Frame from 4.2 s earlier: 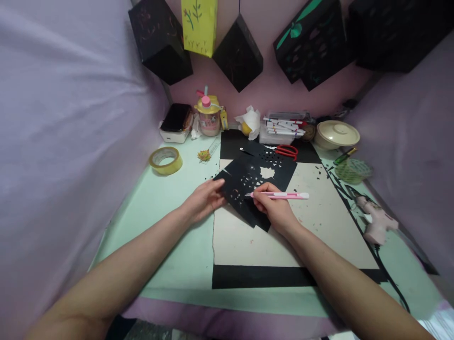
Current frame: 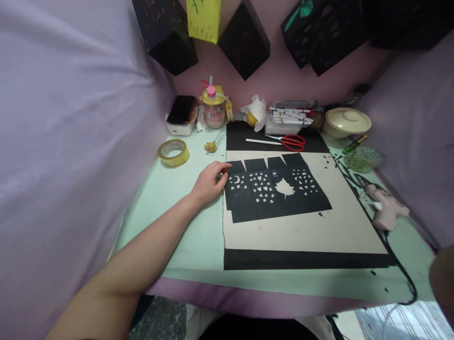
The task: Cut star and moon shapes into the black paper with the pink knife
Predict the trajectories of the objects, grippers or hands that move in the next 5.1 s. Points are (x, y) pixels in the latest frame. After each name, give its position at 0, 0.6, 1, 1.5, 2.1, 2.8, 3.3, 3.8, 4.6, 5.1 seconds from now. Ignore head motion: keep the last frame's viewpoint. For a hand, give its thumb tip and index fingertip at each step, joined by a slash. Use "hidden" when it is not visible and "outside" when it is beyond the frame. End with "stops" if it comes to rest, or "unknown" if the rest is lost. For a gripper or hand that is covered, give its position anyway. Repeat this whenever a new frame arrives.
pink craft knife: hidden hidden (349, 152) (282, 180) (284, 184) (280, 178) (276, 187) (275, 188) (270, 199) (272, 198)
left hand: (226, 175)/(233, 168) (223, 174)/(232, 166) (235, 192)/(239, 163) (242, 199)/(245, 171) (243, 202)/(245, 176) (243, 203)/(242, 176) (241, 202)/(245, 183) stops

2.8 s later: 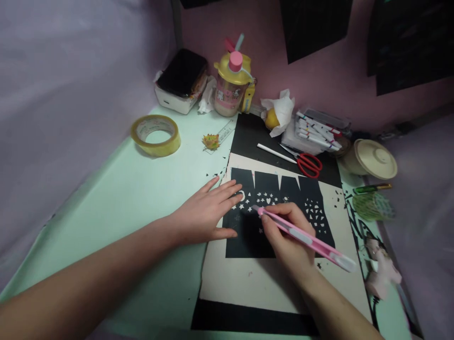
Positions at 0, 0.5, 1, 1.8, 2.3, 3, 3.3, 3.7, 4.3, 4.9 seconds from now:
pink craft knife: (304, 237) (288, 236) (286, 237) (277, 252) (280, 252) (280, 249) (280, 250) (280, 250) (275, 255) (278, 254)
left hand: (236, 235)/(243, 197) (234, 233)/(244, 208) stops
right hand: (265, 215)/(267, 215) (256, 219)/(257, 222) (255, 218)/(256, 221) (252, 223)/(252, 226) (253, 224)/(253, 228) (252, 222)/(252, 226) (252, 222)/(252, 226) (253, 221)/(253, 225) (250, 222)/(251, 227) (252, 223)/(254, 229)

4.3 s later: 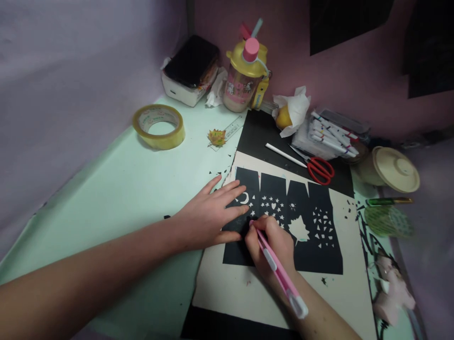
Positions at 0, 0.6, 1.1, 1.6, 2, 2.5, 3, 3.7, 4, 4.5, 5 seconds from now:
black paper with cutouts: (283, 220) (283, 220) (283, 220) (280, 230) (279, 233) stops
pink craft knife: (277, 266) (281, 266) (306, 249) (299, 243) (297, 235) (292, 237) stops
right hand: (252, 227)/(253, 232) (254, 228)/(256, 235) (269, 217)/(272, 216) (262, 226)/(262, 225) (263, 226)/(259, 227) (257, 228)/(261, 233) stops

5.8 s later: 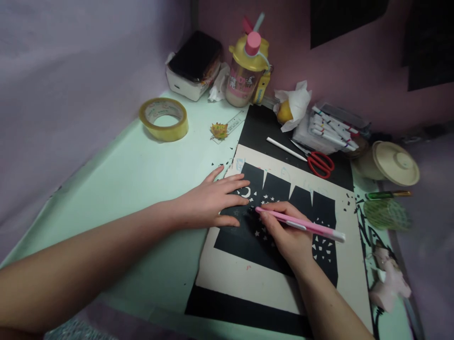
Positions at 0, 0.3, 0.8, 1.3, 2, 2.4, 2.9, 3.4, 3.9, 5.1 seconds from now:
pink craft knife: (299, 223) (296, 229) (291, 233) (289, 233) (289, 232) (288, 232) (290, 231) (303, 224) (296, 227) (288, 234)
left hand: (238, 224)/(247, 204) (237, 224)/(245, 207) (239, 220)/(240, 217) stops
right hand: (263, 211)/(262, 212) (260, 213)/(262, 220) (261, 218)/(257, 222) (259, 220)/(253, 221) (259, 217)/(254, 219) (259, 220)/(253, 220) (258, 217)/(254, 219) (272, 206)/(266, 211) (263, 211)/(262, 214) (258, 216)/(258, 220)

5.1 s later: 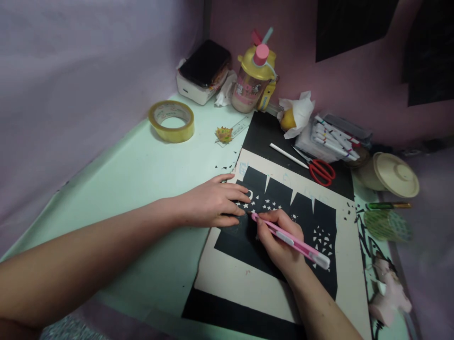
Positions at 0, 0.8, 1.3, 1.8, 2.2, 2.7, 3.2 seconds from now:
pink craft knife: (289, 239) (280, 258) (282, 257) (288, 252) (286, 251) (288, 249) (284, 254)

